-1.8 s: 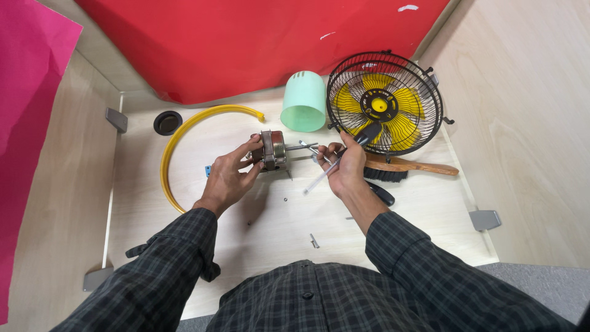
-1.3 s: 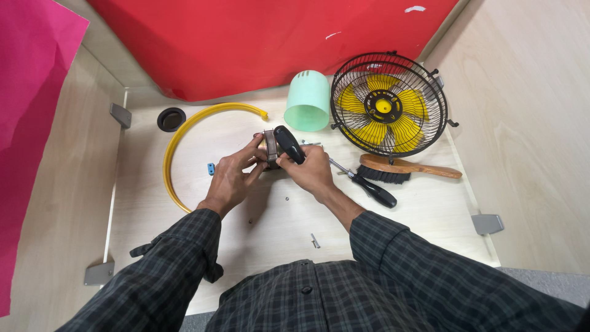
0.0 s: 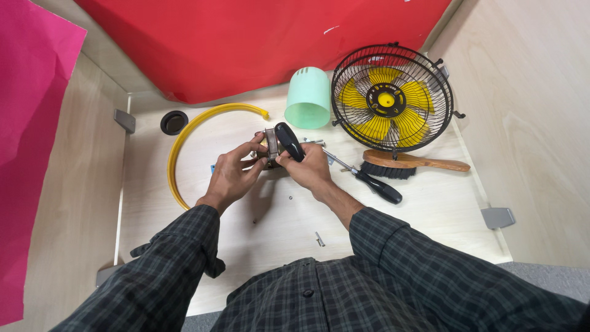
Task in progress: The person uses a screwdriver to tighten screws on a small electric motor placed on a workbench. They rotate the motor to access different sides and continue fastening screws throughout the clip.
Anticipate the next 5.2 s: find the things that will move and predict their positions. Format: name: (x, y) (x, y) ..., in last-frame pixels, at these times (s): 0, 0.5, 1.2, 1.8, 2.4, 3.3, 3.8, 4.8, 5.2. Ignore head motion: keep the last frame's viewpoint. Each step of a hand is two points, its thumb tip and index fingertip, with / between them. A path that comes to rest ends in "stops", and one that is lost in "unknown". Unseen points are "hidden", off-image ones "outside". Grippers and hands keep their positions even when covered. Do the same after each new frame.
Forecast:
black-handled screwdriver: (296, 152) (295, 153) (295, 153) (294, 154) (310, 142) (337, 140) (335, 140) (334, 140) (339, 131)
right hand: (279, 160)/(283, 163) (278, 160)/(282, 163) (278, 159)/(282, 159) (279, 161)/(282, 159) (294, 136)/(295, 146) (347, 123)/(340, 136) (335, 133)/(333, 136) (329, 133)/(332, 138) (338, 117)/(334, 123)

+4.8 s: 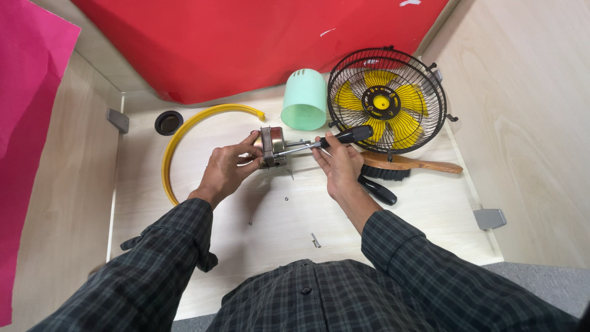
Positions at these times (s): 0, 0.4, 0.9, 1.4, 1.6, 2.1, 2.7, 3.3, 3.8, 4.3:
black-handled screwdriver: (331, 141) (336, 133) (292, 143) (296, 140) (293, 146) stops
right hand: (326, 134)/(328, 140) (335, 119)/(331, 124) (274, 155)/(282, 149) (274, 154)/(289, 154) stops

